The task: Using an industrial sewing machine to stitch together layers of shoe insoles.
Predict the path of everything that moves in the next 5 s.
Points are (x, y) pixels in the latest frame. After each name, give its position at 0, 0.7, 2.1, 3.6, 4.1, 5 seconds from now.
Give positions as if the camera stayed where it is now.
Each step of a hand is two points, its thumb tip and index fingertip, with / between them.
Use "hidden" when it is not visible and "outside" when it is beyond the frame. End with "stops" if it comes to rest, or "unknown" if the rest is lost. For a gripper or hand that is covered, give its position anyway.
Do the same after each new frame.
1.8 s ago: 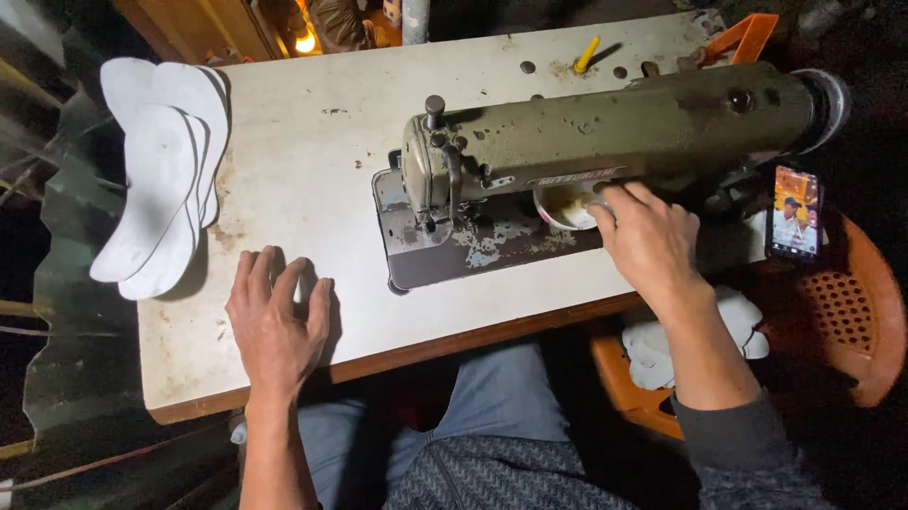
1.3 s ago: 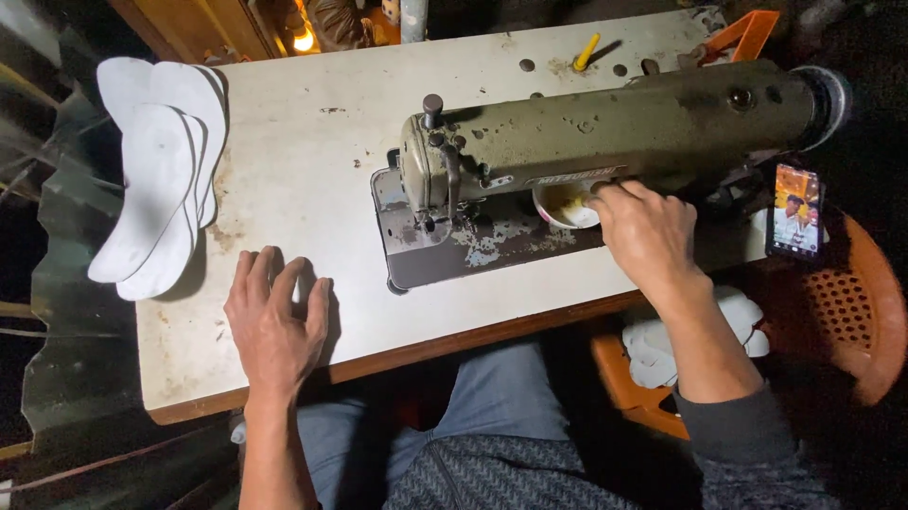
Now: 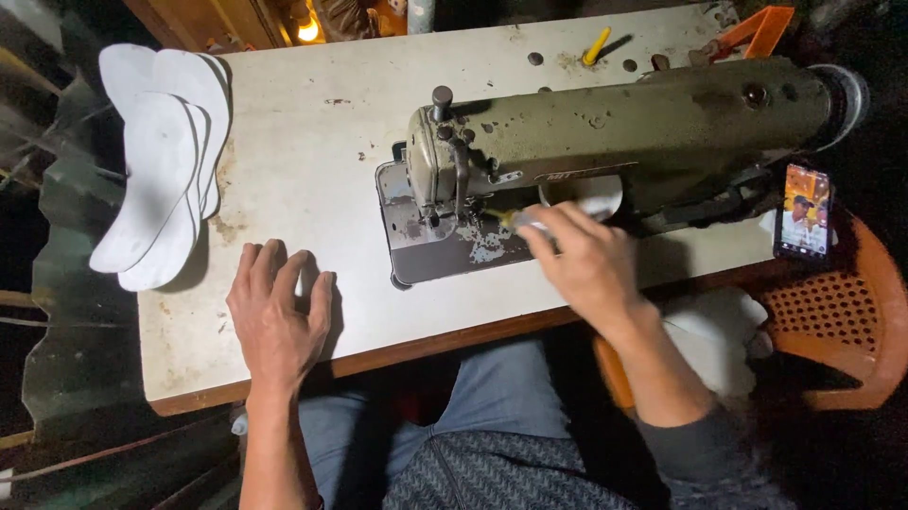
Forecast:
small oil bottle with yellow nozzle: (522, 221) (468, 231) (596, 201) (591, 194) stops
white shoe insole: hidden hidden hidden (704, 344) (693, 349) (492, 392)
white cigarette: (299, 283) (296, 284) (300, 283) hidden (341, 273) hidden
right hand: (522, 232)/(524, 223) (463, 237)/(490, 247) (586, 205)/(601, 195) (740, 362)/(745, 360) (752, 358)/(752, 349) (488, 344)/(498, 334)

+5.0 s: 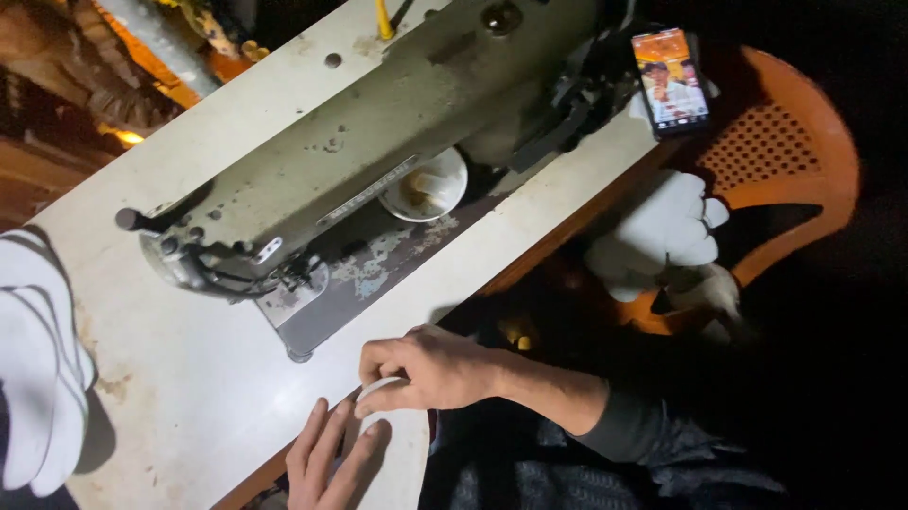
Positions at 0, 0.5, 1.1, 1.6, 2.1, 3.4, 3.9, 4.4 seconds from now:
white shoe insole: (394, 450) (336, 431) (340, 377) (337, 369) stops
left hand: (395, 484)/(383, 425) (324, 406)/(303, 366) (304, 377)/(300, 333) (296, 369)/(299, 325) (303, 365)/(298, 324) (341, 371)/(306, 322) (354, 376)/(307, 319) (349, 378)/(302, 325)
right hand: (363, 411)/(377, 390) (390, 325)/(387, 317) (543, 97)/(531, 93) unknown

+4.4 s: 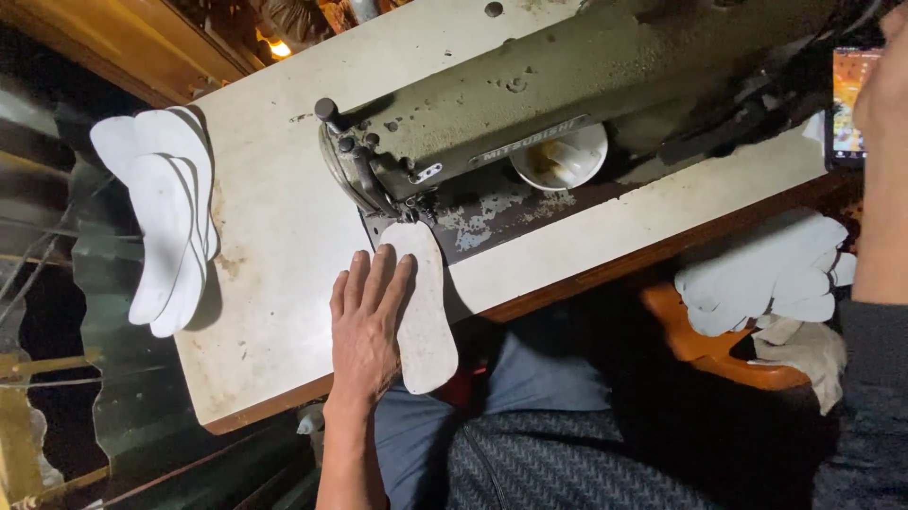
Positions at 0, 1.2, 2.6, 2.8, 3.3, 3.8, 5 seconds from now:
white shoe insole: (421, 307) (426, 302) (423, 283) (431, 282) (429, 274) (424, 268) (415, 254)
left hand: (434, 321)/(406, 259) (433, 372)/(416, 288) (451, 370)/(422, 293) (454, 370)/(423, 294) (461, 360)/(425, 284) (459, 355)/(421, 277) (451, 337)/(399, 253)
right hand: outside/(888, 30) (450, 285)/(436, 257) (453, 280)/(443, 255) (456, 285)/(443, 254) (453, 281)/(443, 255) (450, 280)/(442, 251) (442, 273)/(429, 244)

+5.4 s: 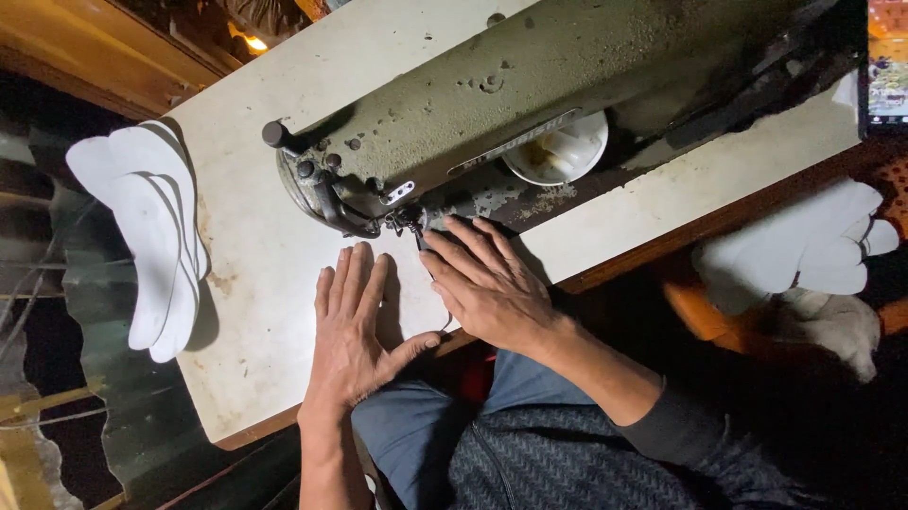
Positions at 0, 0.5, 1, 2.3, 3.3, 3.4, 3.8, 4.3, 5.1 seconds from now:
white shoe insole: (406, 255) (402, 251) (400, 246) (396, 241) (392, 238) (391, 238) (389, 237) (386, 236) (359, 171)
left hand: (443, 341)/(384, 256) (439, 336)/(380, 249) (441, 329)/(381, 243) (429, 303)/(373, 224) (415, 288)/(368, 216) (415, 288)/(369, 216) (408, 280)/(367, 214) (401, 272)/(364, 212) (396, 257)/(366, 212)

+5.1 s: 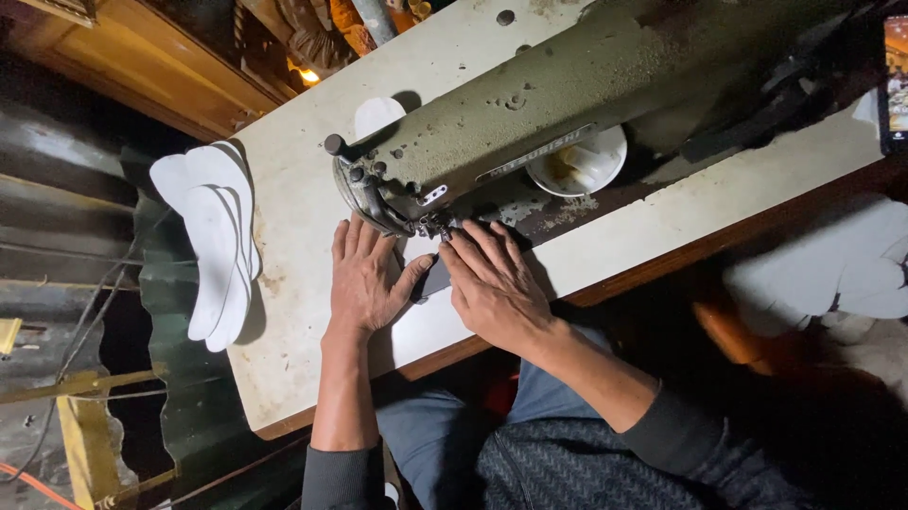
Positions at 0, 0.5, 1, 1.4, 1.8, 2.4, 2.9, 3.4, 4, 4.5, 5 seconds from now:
white shoe insole: (397, 184) (388, 187) (363, 216) (354, 254) (363, 293) (427, 291) (441, 299) (433, 293) (430, 284) (429, 278) (424, 266)
left hand: (427, 264)/(401, 222) (431, 264)/(399, 227) (434, 281)/(398, 246) (439, 289)/(403, 253) (446, 294)/(420, 265) (463, 346)/(439, 312) (469, 377)/(449, 340) (451, 373)/(430, 332) (451, 359)/(426, 322) (456, 345)/(424, 311) (457, 331)/(421, 294)

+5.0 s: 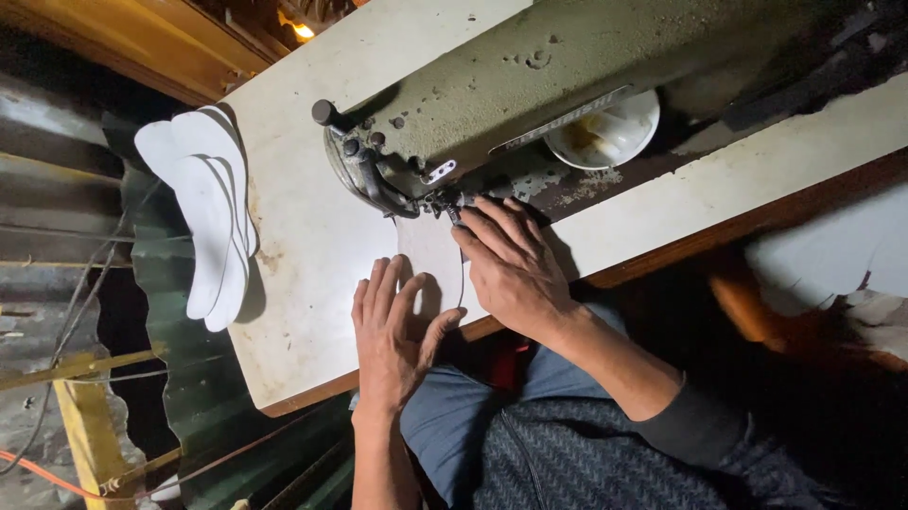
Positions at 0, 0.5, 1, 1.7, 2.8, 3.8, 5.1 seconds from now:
white shoe insole: (428, 245) (424, 237) (421, 232) (425, 229) (426, 224) (357, 185) (357, 267)
left hand: (463, 315)/(425, 275) (452, 302)/(415, 261) (453, 292)/(416, 249) (435, 284)/(413, 249) (435, 261)/(409, 212) (440, 248)/(402, 211) (424, 268)/(417, 238)
right hand: (474, 252)/(456, 233) (474, 252)/(454, 232) (472, 253)/(452, 233) (471, 251)/(453, 233) (470, 251)/(452, 233) (447, 264)/(446, 232) (438, 262)/(433, 232)

